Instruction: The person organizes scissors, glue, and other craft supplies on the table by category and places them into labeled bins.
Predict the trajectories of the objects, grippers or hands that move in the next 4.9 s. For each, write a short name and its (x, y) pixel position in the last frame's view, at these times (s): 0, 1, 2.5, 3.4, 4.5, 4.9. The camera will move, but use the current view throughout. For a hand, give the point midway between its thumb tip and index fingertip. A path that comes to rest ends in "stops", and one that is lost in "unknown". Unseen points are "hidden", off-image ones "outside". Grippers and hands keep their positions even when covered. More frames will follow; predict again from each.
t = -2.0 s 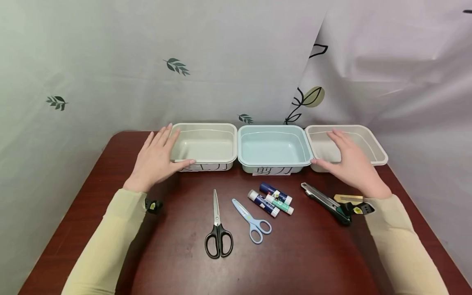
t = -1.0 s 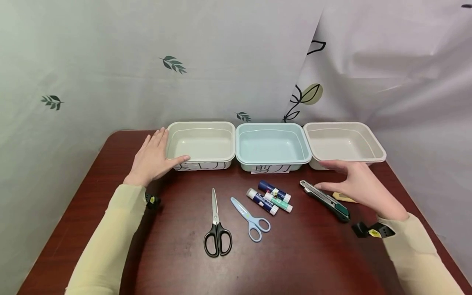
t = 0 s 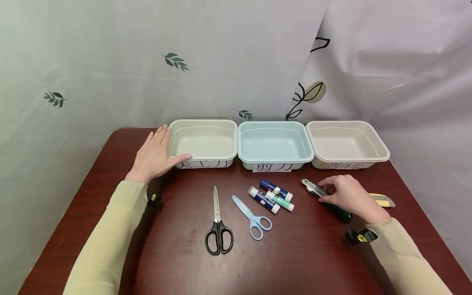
green and silver utility knife: (326, 199) (307, 169) (211, 140) (205, 153) stops
right hand: (318, 195) (296, 165) (201, 137) (209, 118) (271, 124) (289, 134)

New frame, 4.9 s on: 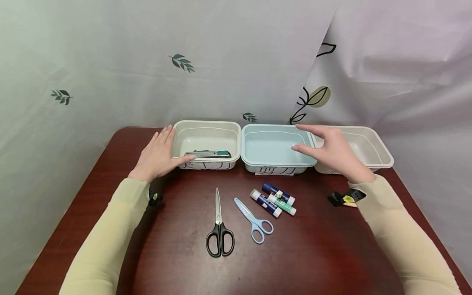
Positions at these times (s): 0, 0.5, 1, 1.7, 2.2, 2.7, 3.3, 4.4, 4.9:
yellow utility knife: (353, 203) (353, 203) (353, 203) (353, 203) (353, 203) (372, 202) (369, 199) (366, 196) (357, 189)
right hand: (294, 137) (317, 148) (338, 156) (361, 178) (365, 197) (366, 204) (368, 204) (366, 202) (357, 196)

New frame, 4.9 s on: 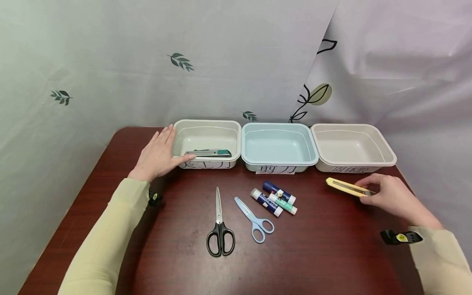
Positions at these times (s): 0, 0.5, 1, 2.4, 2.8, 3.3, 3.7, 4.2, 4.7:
yellow utility knife: (355, 190) (332, 182) (310, 174) (245, 184) (229, 158) (209, 134) (202, 125) (206, 132) (203, 133)
right hand: (359, 195) (335, 186) (312, 178) (248, 186) (233, 159) (212, 136) (204, 127) (206, 134) (204, 134)

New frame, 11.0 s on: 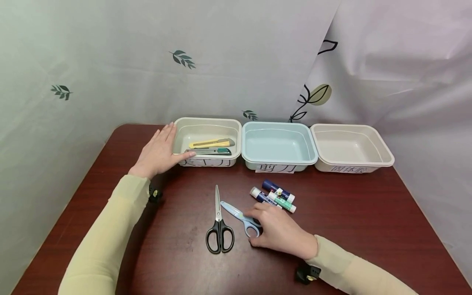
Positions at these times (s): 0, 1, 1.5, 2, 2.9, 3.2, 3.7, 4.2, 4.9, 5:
light blue scissors: (244, 218) (251, 194) (263, 179) (273, 167) (292, 141) (296, 129) (292, 121) (284, 135) (276, 149) (275, 149)
right hand: (244, 229) (252, 205) (261, 187) (271, 177) (292, 149) (296, 137) (292, 128) (285, 141) (278, 144) (278, 143)

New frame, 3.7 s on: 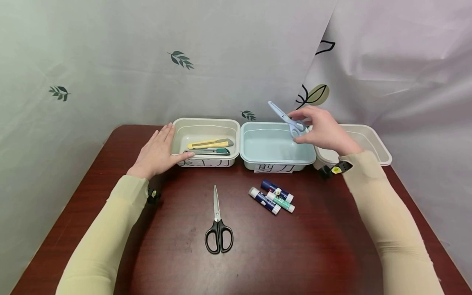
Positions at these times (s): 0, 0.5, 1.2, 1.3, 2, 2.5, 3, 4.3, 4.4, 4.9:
light blue scissors: (290, 121) (282, 135) (274, 149) stops
right hand: (290, 128) (283, 140) (277, 144) (277, 143) (276, 131) (277, 130) (271, 138) (242, 179) (239, 181) (233, 197)

